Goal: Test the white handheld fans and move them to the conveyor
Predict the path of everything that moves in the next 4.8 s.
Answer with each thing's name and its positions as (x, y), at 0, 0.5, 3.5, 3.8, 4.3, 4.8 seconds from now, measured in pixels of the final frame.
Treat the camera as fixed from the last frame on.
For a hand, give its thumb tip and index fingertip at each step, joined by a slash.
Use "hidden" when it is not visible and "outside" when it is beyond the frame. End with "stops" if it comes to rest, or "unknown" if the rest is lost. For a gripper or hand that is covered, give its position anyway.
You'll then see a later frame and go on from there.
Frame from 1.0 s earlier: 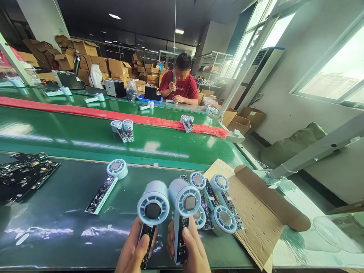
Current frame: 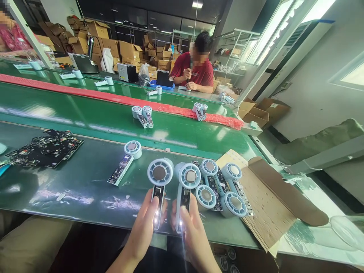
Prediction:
white handheld fan: (159, 190) (153, 186) (196, 110) (196, 110) (196, 110) hidden
white handheld fan: (183, 189) (173, 182) (203, 112) stops
white handheld fan: (139, 115) (139, 115) (163, 109) (160, 126) (138, 215) (153, 232)
white handheld fan: (148, 116) (148, 116) (178, 109) (192, 129) (189, 164) (184, 236)
left hand: (158, 194)/(165, 197) (158, 188)/(155, 200) (168, 114)/(169, 118) (160, 140)/(163, 148) (135, 228)/(141, 219) (147, 241)/(153, 228)

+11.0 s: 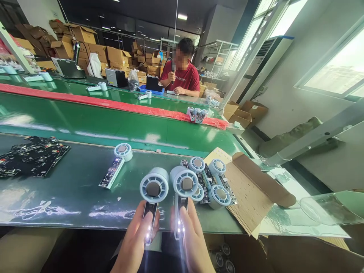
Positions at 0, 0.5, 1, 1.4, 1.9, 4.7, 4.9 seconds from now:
white handheld fan: (152, 201) (153, 193) (149, 191) (177, 112) stops
white handheld fan: (183, 197) (173, 188) (163, 179) (163, 180) (163, 181) (185, 113) (185, 113)
white handheld fan: (116, 165) (116, 165) (116, 165) (116, 165) (116, 165) (168, 211) (175, 228)
white handheld fan: hidden (88, 154) (88, 154) (88, 154) (88, 154) (145, 200) (147, 216)
left hand: (151, 210)/(154, 206) (151, 196)/(155, 206) (154, 193)/(147, 205) (145, 196)/(139, 206) (111, 184)/(105, 178) (138, 216)/(138, 199) (145, 235)/(147, 220)
right hand: (182, 206)/(181, 190) (165, 210)/(170, 189) (166, 193)/(167, 183) (166, 192)/(163, 179) (156, 199)/(161, 181) (163, 215)/(161, 210) (173, 233)/(170, 225)

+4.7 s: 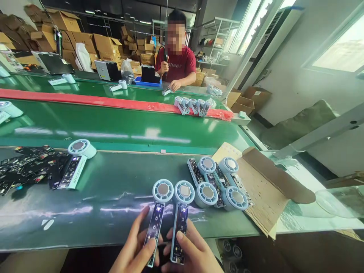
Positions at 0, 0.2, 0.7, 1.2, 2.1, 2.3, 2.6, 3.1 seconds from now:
white handheld fan: (181, 220) (192, 238) (196, 251) (196, 254) stops
white handheld fan: (158, 218) (161, 236) (163, 246) (163, 249) (164, 249) (165, 250) (165, 249) (164, 254)
left hand: (151, 234)/(148, 209) (161, 253)/(160, 231) (161, 252)/(159, 236) (162, 256)/(160, 239) (163, 257)/(160, 239) (163, 255)/(163, 242) (163, 262)/(162, 243) (161, 263)/(165, 254)
right hand: (179, 231)/(174, 219) (193, 250)/(184, 234) (199, 263)/(189, 246) (198, 266)/(189, 252) (200, 268)/(188, 248) (199, 266)/(189, 248) (197, 271)/(186, 268) (201, 272)/outside

